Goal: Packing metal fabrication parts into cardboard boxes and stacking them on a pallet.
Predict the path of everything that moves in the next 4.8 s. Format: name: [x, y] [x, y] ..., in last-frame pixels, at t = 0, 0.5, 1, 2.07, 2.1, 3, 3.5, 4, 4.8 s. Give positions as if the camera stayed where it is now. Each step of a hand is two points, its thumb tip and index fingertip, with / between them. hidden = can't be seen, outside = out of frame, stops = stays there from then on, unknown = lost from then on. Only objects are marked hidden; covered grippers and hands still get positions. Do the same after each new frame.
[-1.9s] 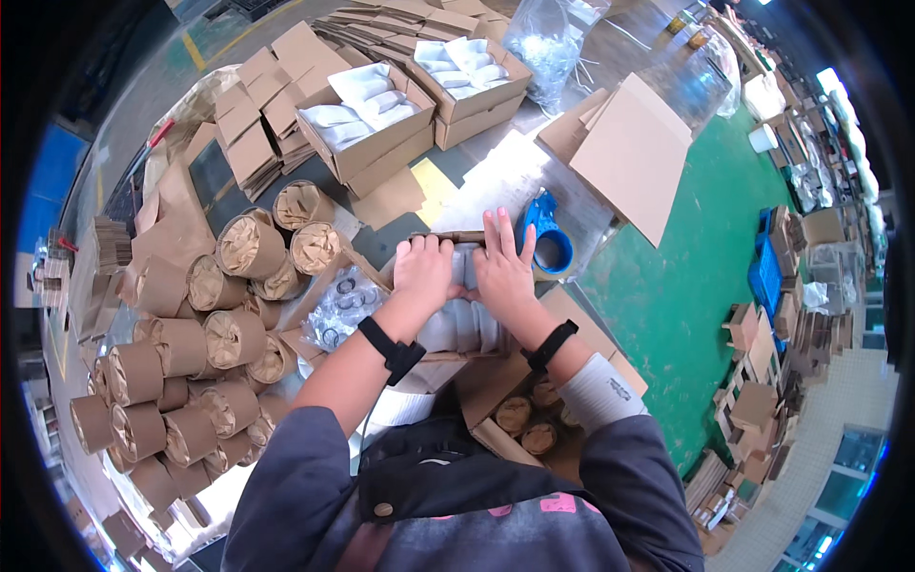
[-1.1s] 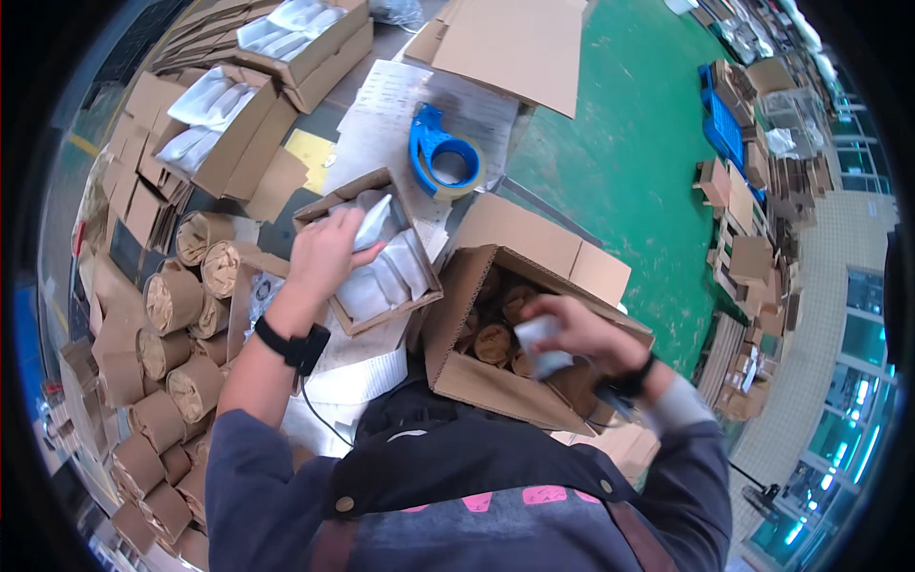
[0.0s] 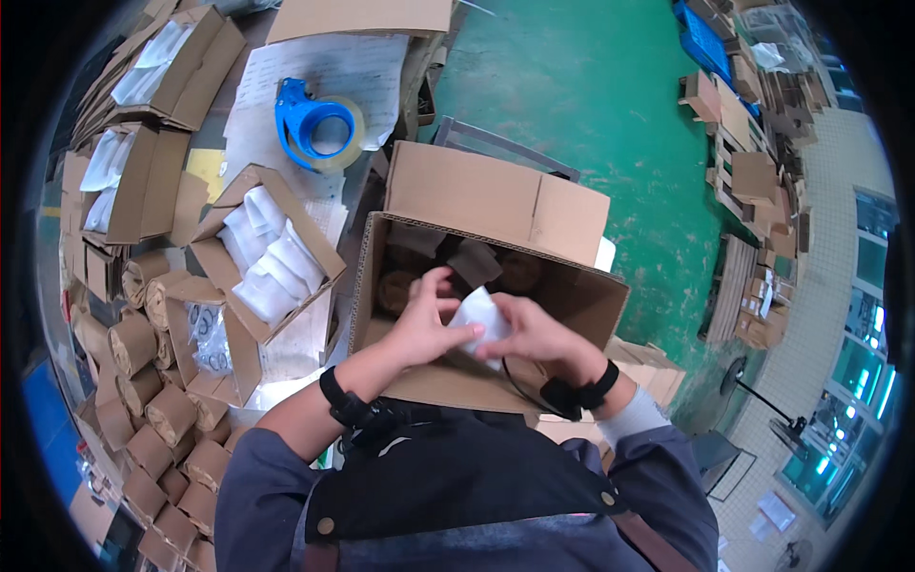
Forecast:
first bunch of white pouches: [479, 320] [480, 262] stops
second bunch of white pouches: hidden hidden hidden [320, 258] [335, 260] [433, 350] [425, 348] [425, 293] hidden
long white label strip: [286, 389] [286, 389] [286, 389] [286, 389] [286, 389] [286, 389] [286, 389] [286, 389] [302, 422]
left hand: [470, 330]/[443, 271] [468, 394]/[469, 366] [466, 397]/[466, 367] [324, 273]/[297, 239] [325, 271]/[299, 238] [446, 365]/[412, 298] [442, 323]/[387, 262] [250, 384]/[246, 382] [295, 421]/[296, 399]
right hand: [482, 347]/[472, 313] [510, 337]/[515, 308] [570, 449]/[566, 445] [341, 272]/[321, 259] [347, 280]/[326, 262] [451, 361]/[434, 329] [419, 375]/[401, 326] [412, 304]/[420, 281] [374, 411]/[340, 387]

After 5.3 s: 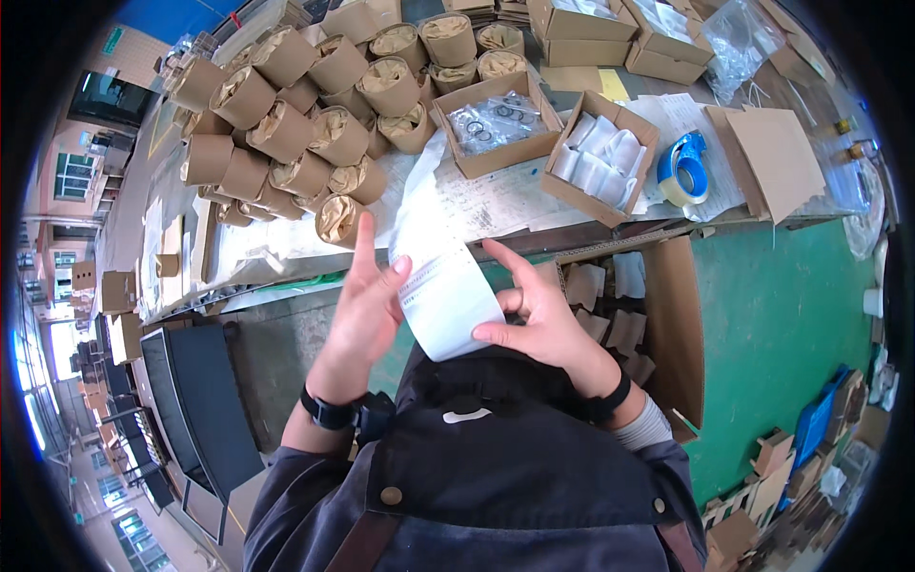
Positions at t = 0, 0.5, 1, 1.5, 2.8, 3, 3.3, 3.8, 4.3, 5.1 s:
long white label strip: [440, 279] [452, 249] [448, 245] [464, 242] [468, 252] [450, 257] [442, 257] [439, 258] [460, 259] [456, 249]
left hand: [408, 262]/[374, 221] [420, 261]/[465, 277] [439, 277]/[445, 255] [471, 292]/[478, 268] [459, 273]/[489, 278] [441, 262]/[470, 272] [439, 271]/[463, 276] [456, 303]/[463, 282] [477, 322]/[475, 271] [425, 262]/[476, 281]
right hand: [479, 336]/[486, 251] [497, 308]/[494, 286] [589, 292]/[593, 280] [514, 305]/[510, 271] [540, 300]/[536, 292] [622, 281]/[620, 278] [626, 273]/[630, 260] [608, 281]/[624, 278] [560, 291]/[565, 268] [524, 312]/[517, 302]

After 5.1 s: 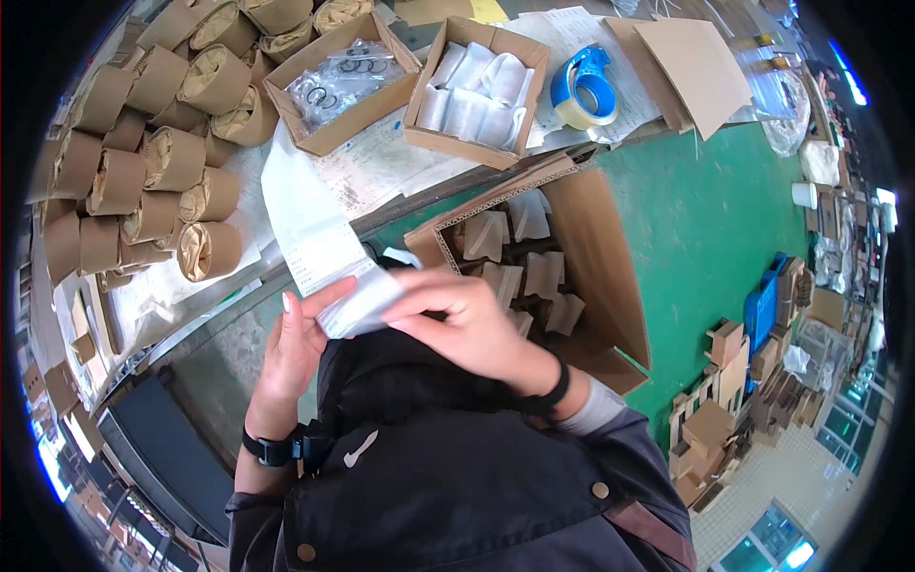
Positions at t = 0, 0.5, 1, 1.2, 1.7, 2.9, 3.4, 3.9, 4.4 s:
long white label strip: [322, 246] [316, 251] [324, 255] [318, 251] [316, 248] [319, 240] [320, 244] [321, 186] [321, 186]
left hand: [281, 289]/[349, 284] [340, 310]/[338, 273] [337, 307]/[344, 274] [297, 280]/[336, 272] [290, 274]/[323, 265] [342, 313]/[332, 263] [286, 271]/[335, 274] [349, 308]/[344, 277] [353, 280]/[354, 264]
right hand: [409, 312]/[398, 305] [540, 263]/[554, 239] [384, 306]/[372, 291] [422, 294]/[416, 290] [511, 330]/[516, 313] [379, 304]/[376, 250] [381, 317]/[373, 310] [567, 303]/[568, 305] [560, 310]/[564, 310]

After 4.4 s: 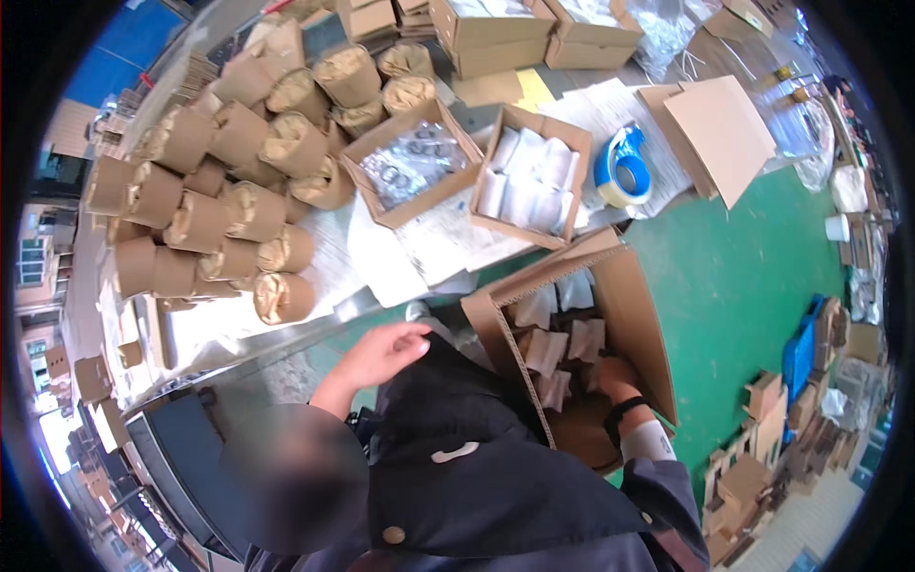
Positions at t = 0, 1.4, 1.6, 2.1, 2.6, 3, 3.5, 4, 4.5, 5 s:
bunch of clear bags of rings: [412, 162] [449, 147] [591, 295] [577, 329] [580, 334] [562, 315] [568, 289] [556, 272] [557, 286] [557, 390]
left hand: [420, 341]/[421, 326] [445, 131]/[454, 129] [593, 309]/[595, 298] [569, 340]/[579, 338] [579, 329]/[581, 328] [564, 325]/[566, 315] [561, 280]/[572, 284] [550, 275]/[558, 261] [550, 303]/[555, 289] [558, 338]/[567, 318]
right hand: [600, 370]/[603, 371] [602, 360]/[615, 339] [592, 338]/[588, 334] [595, 379]/[602, 383] [580, 353]/[574, 352] [580, 347]/[577, 350] [577, 297]/[571, 299] [533, 315]/[540, 314] [541, 350]/[547, 347] [547, 395]/[550, 393]

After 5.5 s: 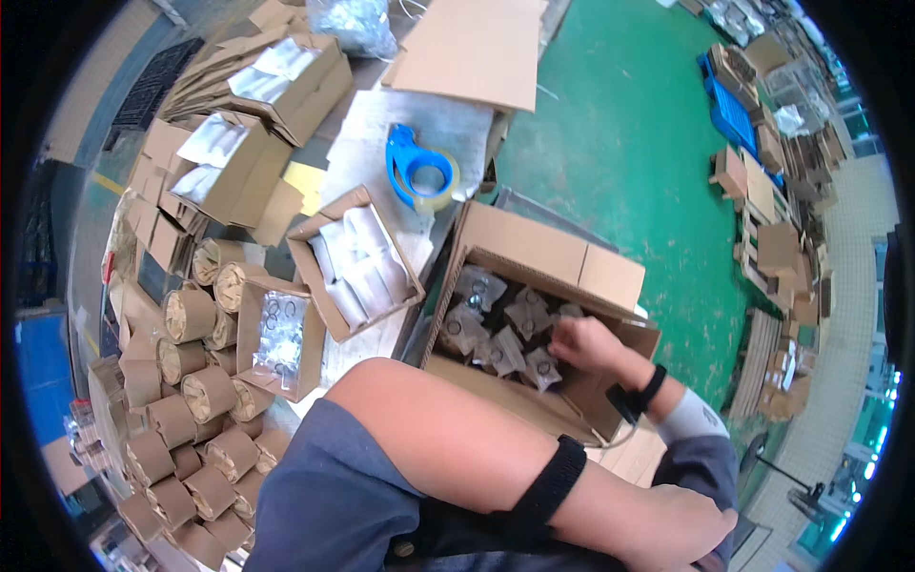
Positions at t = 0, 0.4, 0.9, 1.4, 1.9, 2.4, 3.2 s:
flat cardboard sheet: [469, 50] [469, 50] [550, 112] [610, 385] [558, 343] [568, 330] [532, 337]
left hand: outside/[711, 535] [664, 563]/[684, 532] [398, 296]/[413, 290] [421, 248]/[452, 257] [381, 306]/[391, 295] [505, 345]/[546, 328] [484, 368]/[517, 345]
right hand: [550, 354]/[558, 345] [535, 137]/[526, 146] [676, 225]/[663, 221] [688, 407]/[687, 387] [563, 366]/[565, 331] unknown

